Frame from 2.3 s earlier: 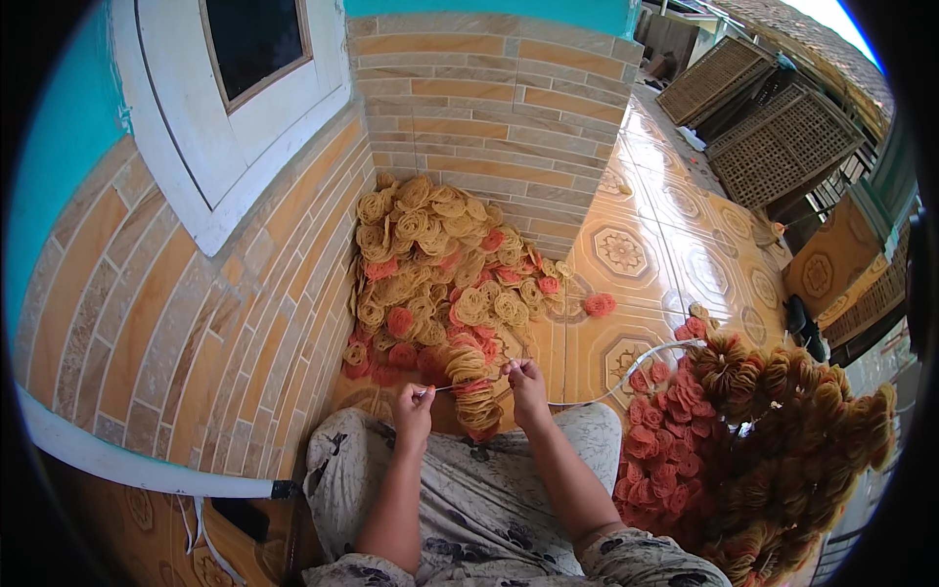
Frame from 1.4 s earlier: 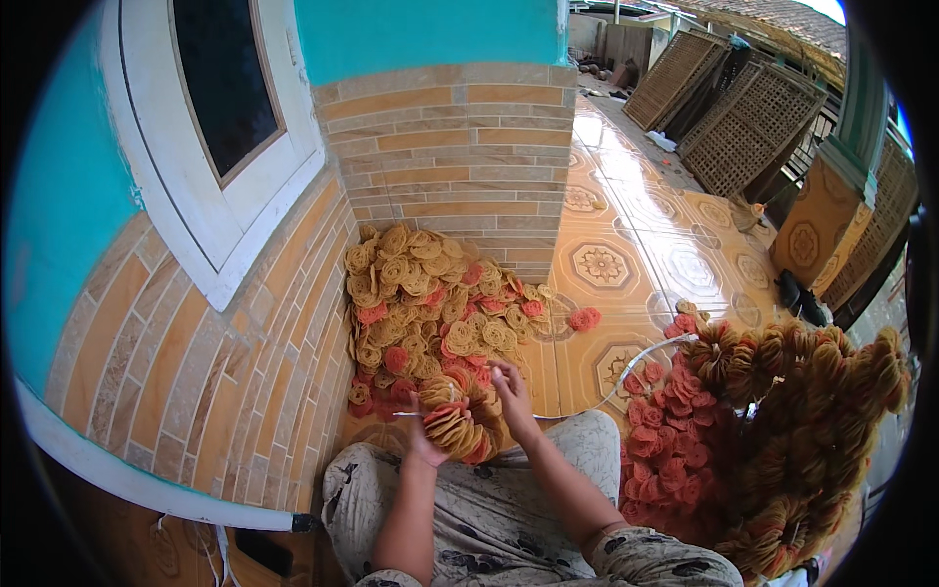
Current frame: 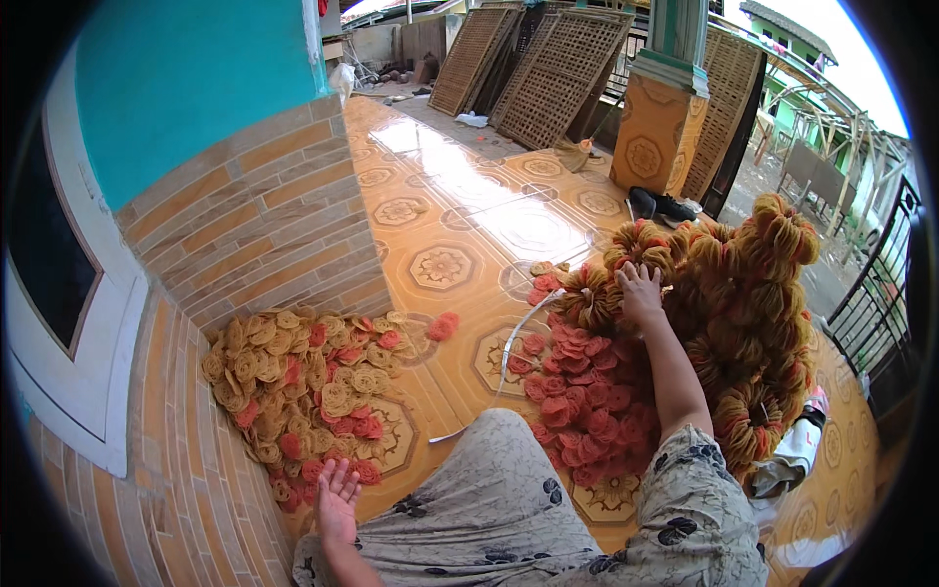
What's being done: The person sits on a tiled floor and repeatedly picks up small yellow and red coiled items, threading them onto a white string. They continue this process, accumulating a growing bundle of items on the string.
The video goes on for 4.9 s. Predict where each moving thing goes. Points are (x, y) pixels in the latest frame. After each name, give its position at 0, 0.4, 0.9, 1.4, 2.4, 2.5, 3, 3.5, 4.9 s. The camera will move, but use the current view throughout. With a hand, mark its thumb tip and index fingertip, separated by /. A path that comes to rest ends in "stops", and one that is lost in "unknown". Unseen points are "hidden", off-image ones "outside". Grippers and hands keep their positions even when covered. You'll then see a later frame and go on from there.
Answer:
bunch of white plastic strings: (506, 349) (506, 349) (506, 349) (506, 349) (365, 504) (374, 508) (384, 501) (398, 505) (416, 451)
left hand: (317, 476)/(331, 460) (298, 483)/(307, 466) (297, 484)/(305, 467) (304, 482)/(311, 466) (325, 469)/(341, 456) (327, 467)/(334, 456) (355, 462)/(359, 459) (351, 461)/(353, 458) (280, 477)/(291, 476)
right hand: (629, 297)/(620, 273) (623, 287)/(619, 266) (622, 280)/(622, 262) (597, 285)/(596, 265) (417, 556)/(400, 558) (409, 545)/(396, 539) (354, 450)/(356, 451) (359, 471)/(363, 472) (611, 347)/(604, 385)

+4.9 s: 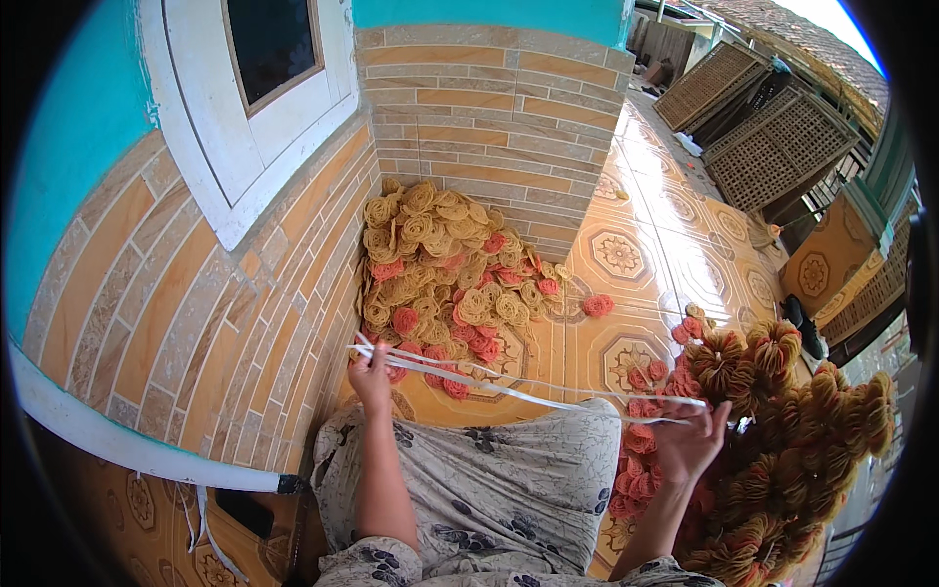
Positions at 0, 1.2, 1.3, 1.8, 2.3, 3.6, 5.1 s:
bunch of white plastic strings: (521, 393) (483, 377) (483, 383) (488, 377) (495, 382) (684, 404) (667, 448)
left hand: (377, 340)/(387, 346) (464, 354)/(461, 359) (461, 349)/(458, 358) (474, 325)/(491, 348) (326, 292)/(341, 310) (426, 364)/(431, 364) (505, 385)/(521, 394)
right hand: (733, 409)/(713, 435) (516, 393)/(514, 385) (524, 400)/(520, 394) (505, 389)/(511, 382) (655, 383)/(641, 388) (694, 387)/(695, 389) (579, 457)/(582, 458)

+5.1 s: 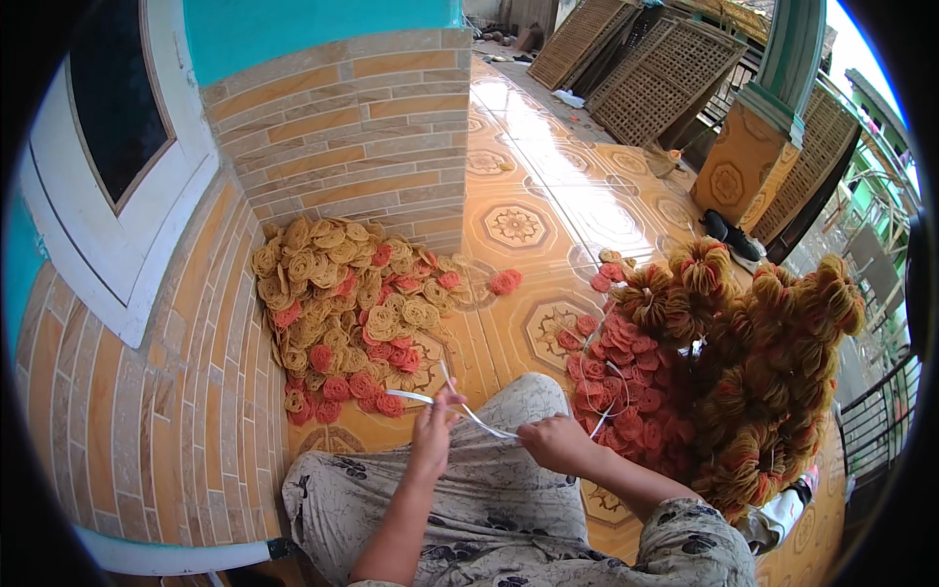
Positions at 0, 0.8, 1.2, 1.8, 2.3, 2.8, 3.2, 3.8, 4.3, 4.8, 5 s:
single white string: (477, 420) (235, 536) (382, 406) (372, 396) (371, 383) (364, 384) (365, 383) (362, 388) (360, 419) (371, 421) (341, 439)
thin wooden threading needle: hidden hidden hidden hidden (391, 358) (378, 370) (379, 372) (373, 380) (377, 388) (380, 398) (352, 388)
left hand: (429, 392)/(448, 395) (282, 566)/(298, 569) (372, 380)/(392, 377) (361, 382)/(374, 382) (369, 387)/(374, 384) (361, 385)/(366, 383) (363, 385)/(368, 383) (359, 387)/(363, 383) (356, 391)/(361, 388) (378, 413)/(374, 413) (346, 410)/(349, 415)
right hand: (530, 436)/(534, 436) (557, 323)/(559, 320) (468, 316)/(466, 320) (370, 387)/(381, 389) (406, 342)/(397, 352) (402, 352)/(392, 360) (400, 355)/(389, 362) (395, 363)/(384, 370) (389, 371)/(381, 381) (383, 374)/(385, 389) (362, 359)/(364, 365)

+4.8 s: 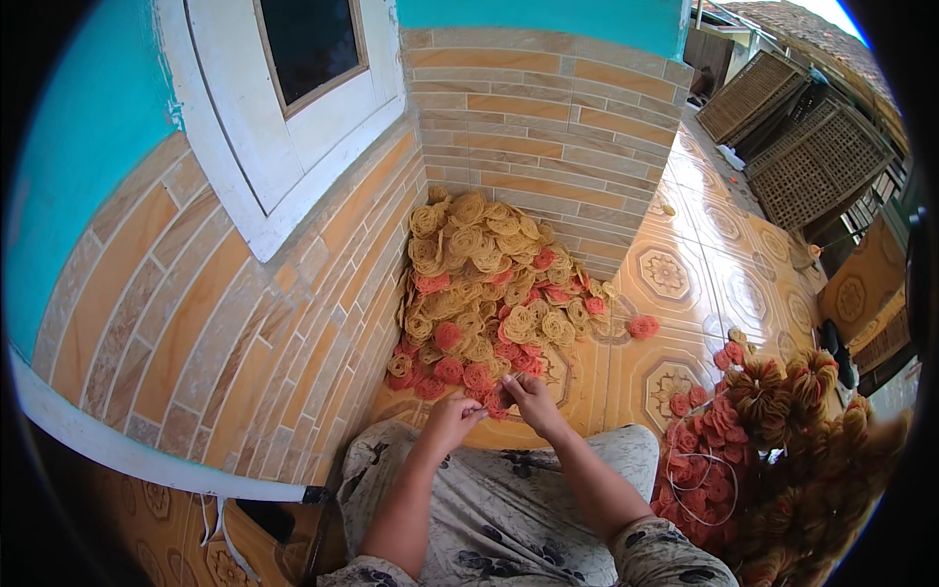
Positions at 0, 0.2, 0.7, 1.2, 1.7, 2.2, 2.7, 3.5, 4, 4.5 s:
single white string: (472, 414) (434, 419) (399, 448) (388, 431) (399, 432) (384, 474) (368, 520) (367, 510) (371, 505) (373, 498)
thin wooden threading needle: (491, 396) (468, 376) (415, 365) (396, 357) (415, 365) (448, 352) (459, 364) (526, 385) stops
small bunch of yellow coils: hidden hidden hidden hidden hidden hidden hidden (567, 350) (548, 367) (527, 401)
left hand: (484, 410)/(478, 407) (453, 395)/(452, 400) (415, 384)/(421, 395) (397, 380)/(407, 385) (411, 387)/(420, 394) (441, 381)/(450, 379) (457, 382)/(466, 385) (514, 401)/(521, 400) (517, 406)/(523, 407) (519, 407)/(525, 409)
right hand: (506, 374)/(499, 389) (491, 353)/(488, 358) (477, 351)/(479, 331) (430, 390)/(426, 365) (486, 389)/(481, 364) (518, 424)/(507, 407) (512, 370)/(511, 359) (585, 342)/(569, 336) (564, 354)/(546, 351) (567, 351)/(556, 352)

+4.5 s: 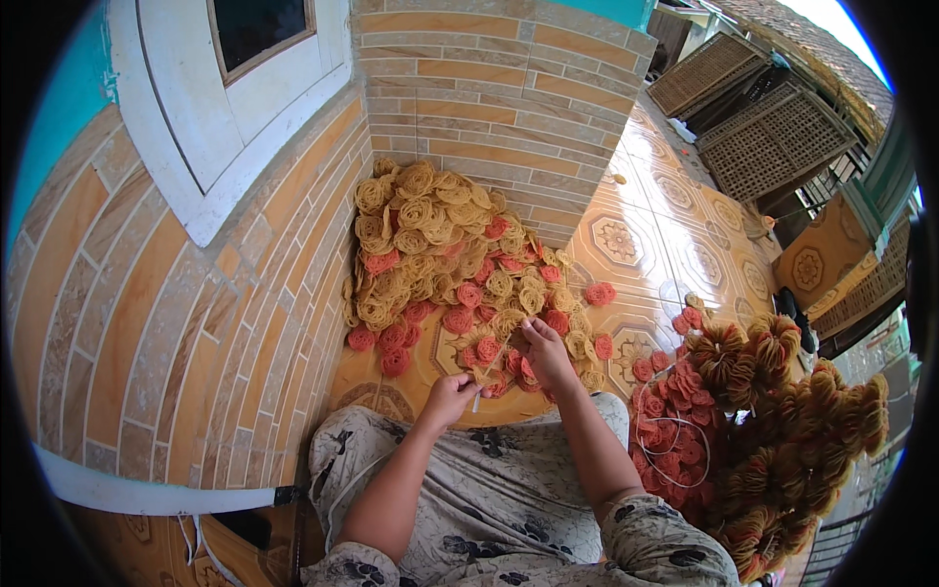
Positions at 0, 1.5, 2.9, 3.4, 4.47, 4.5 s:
thin wooden threading needle: (491, 364) (481, 345) (470, 332) (485, 341) stops
small bunch of yellow coils: (489, 376) (470, 351) (469, 339) (478, 346) stops
left hand: (481, 382)/(487, 384) (472, 364)/(479, 367) (463, 358)/(470, 362) (473, 364)/(479, 371) stops
right hand: (526, 321)/(514, 323) (505, 311)/(496, 317) (499, 307)/(503, 296) (514, 311)/(505, 315) stops

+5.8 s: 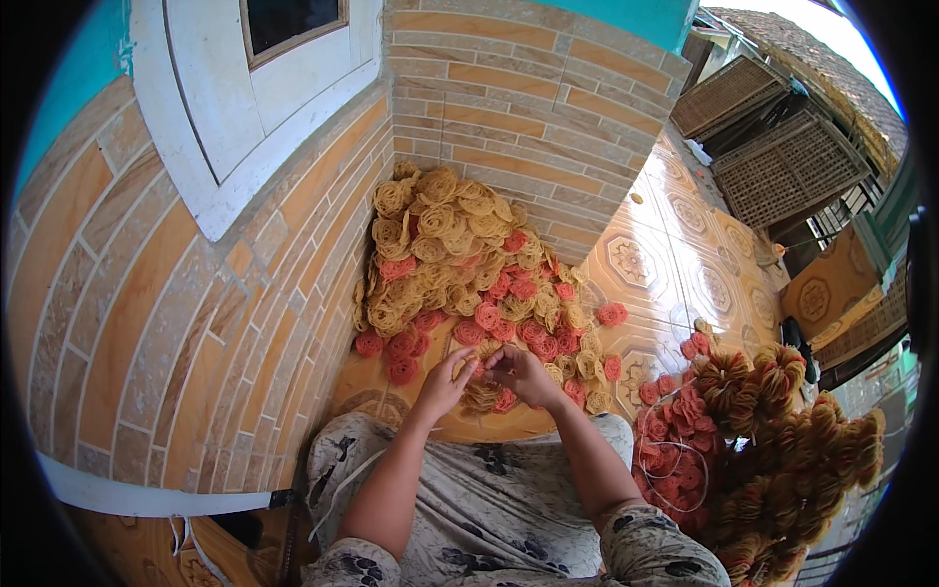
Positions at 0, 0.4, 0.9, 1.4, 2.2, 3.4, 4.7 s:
single white string: (340, 492) (381, 415) (370, 380) stops
thin wooden threading needle: (484, 357) (509, 351) (506, 365) (512, 368) (490, 354) (456, 345) (470, 349)
small bunch of yellow coils: (478, 393) (467, 415) (471, 421) (469, 422) (469, 416) stops
left hand: (480, 366)/(477, 362) (492, 388)/(488, 379) (492, 388)/(498, 392) (497, 391)/(501, 396) (484, 366)/(482, 350) (454, 368)/(461, 371) (461, 370)/(466, 377)
right hand: (492, 368)/(497, 361) (510, 341)/(516, 337) (552, 372)/(551, 356) (538, 343)/(540, 347) (509, 358)/(506, 356) (478, 345)/(474, 331) (489, 332)/(488, 333)

